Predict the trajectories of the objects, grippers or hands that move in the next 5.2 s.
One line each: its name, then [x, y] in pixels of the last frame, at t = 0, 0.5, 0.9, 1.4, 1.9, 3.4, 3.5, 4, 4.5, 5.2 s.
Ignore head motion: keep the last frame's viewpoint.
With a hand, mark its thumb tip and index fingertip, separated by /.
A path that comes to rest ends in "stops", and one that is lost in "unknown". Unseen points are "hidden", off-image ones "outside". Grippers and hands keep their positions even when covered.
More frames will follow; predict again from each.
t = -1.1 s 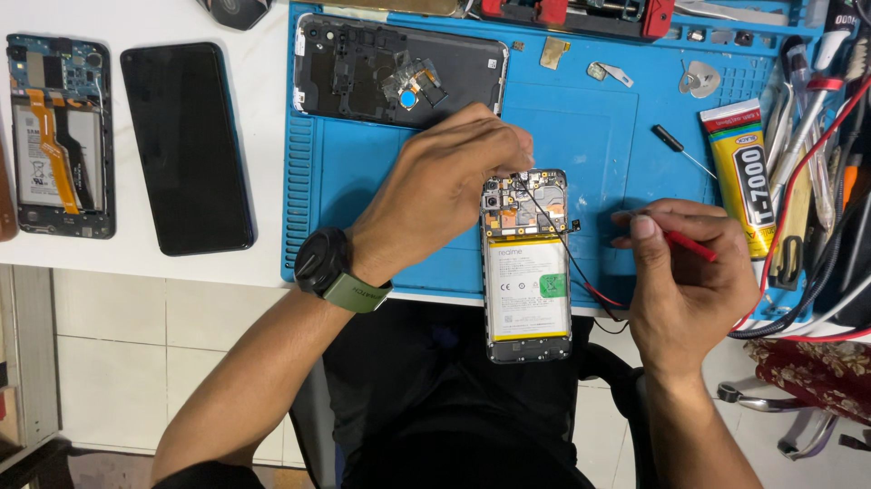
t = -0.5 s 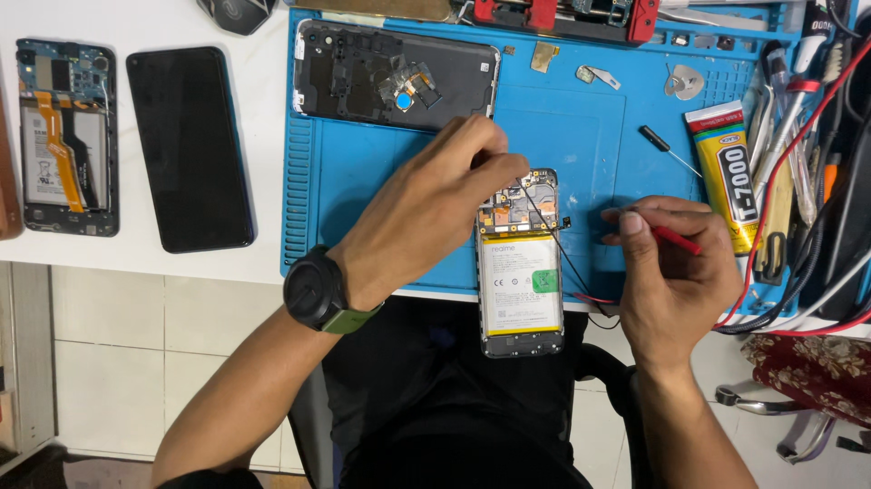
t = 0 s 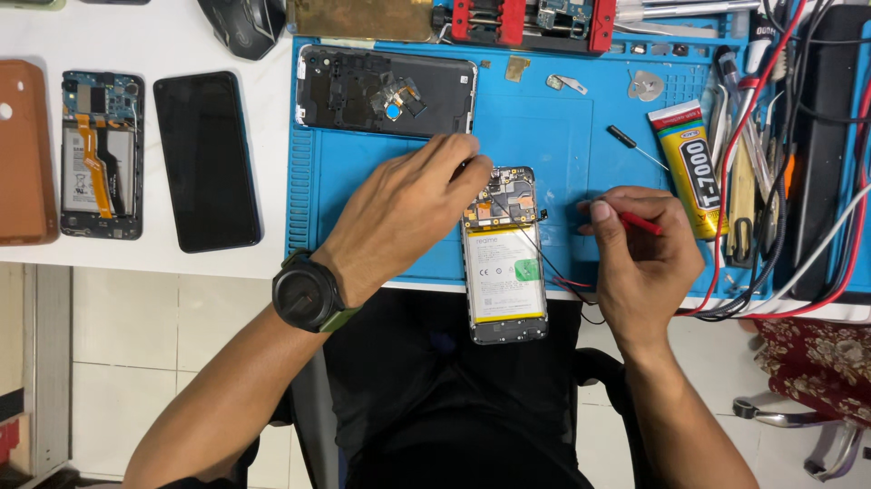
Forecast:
black alligator clip lead: [486, 190] [486, 177] [499, 166] [553, 174] [536, 160] [534, 156] [535, 156] [544, 155] [559, 176] [540, 183]
red test probe lead: [638, 223] [636, 223] [636, 223] [636, 223] [639, 221] [632, 213] [633, 214] [633, 216] [622, 187] [590, 177]
left hand: [441, 174]/[468, 170] [465, 163]/[481, 160] [500, 162]/[498, 164] [557, 177]/[550, 186] [537, 171]/[535, 180] [518, 151]/[516, 158] [520, 150]/[519, 160] [532, 151]/[530, 158] [549, 173]/[529, 172] [561, 201]/[526, 138]
right hand: [601, 205]/[610, 208] [600, 206]/[609, 209] [599, 205]/[608, 208] [598, 204]/[608, 207] [602, 202]/[609, 207] [597, 199]/[606, 202] [598, 197]/[607, 203] [600, 199]/[607, 208] [588, 183]/[568, 165] [544, 187]/[548, 172]

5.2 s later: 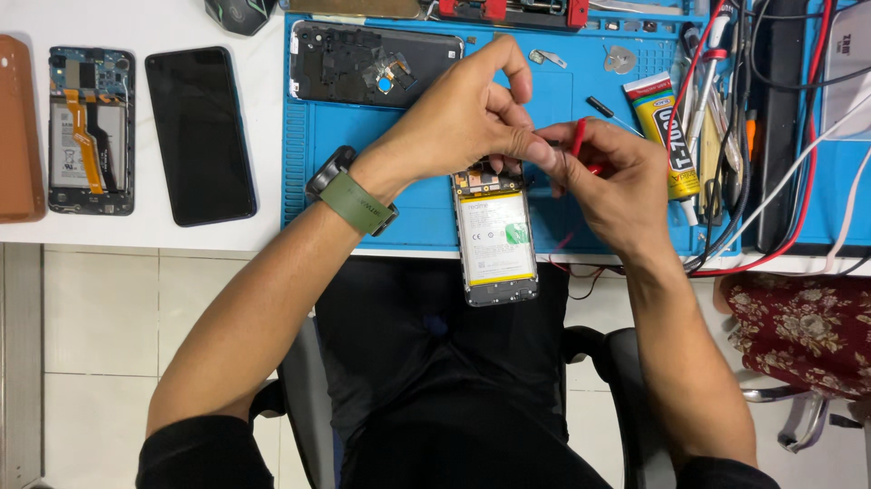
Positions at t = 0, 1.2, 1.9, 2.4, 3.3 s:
black alligator clip lead: [535, 139] [516, 136] [514, 143] stops
red test probe lead: [578, 139] [564, 151] [562, 159] [634, 176] [520, 212]
left hand: [553, 159]/[519, 101] [496, 220]/[507, 188] [484, 220]/[506, 186] [473, 213]/[479, 189] [416, 186]/[417, 167]
right hand: [536, 150]/[539, 138] [536, 145]/[538, 148] [536, 156]/[544, 135] [596, 149]/[616, 126] [518, 205]/[524, 202]

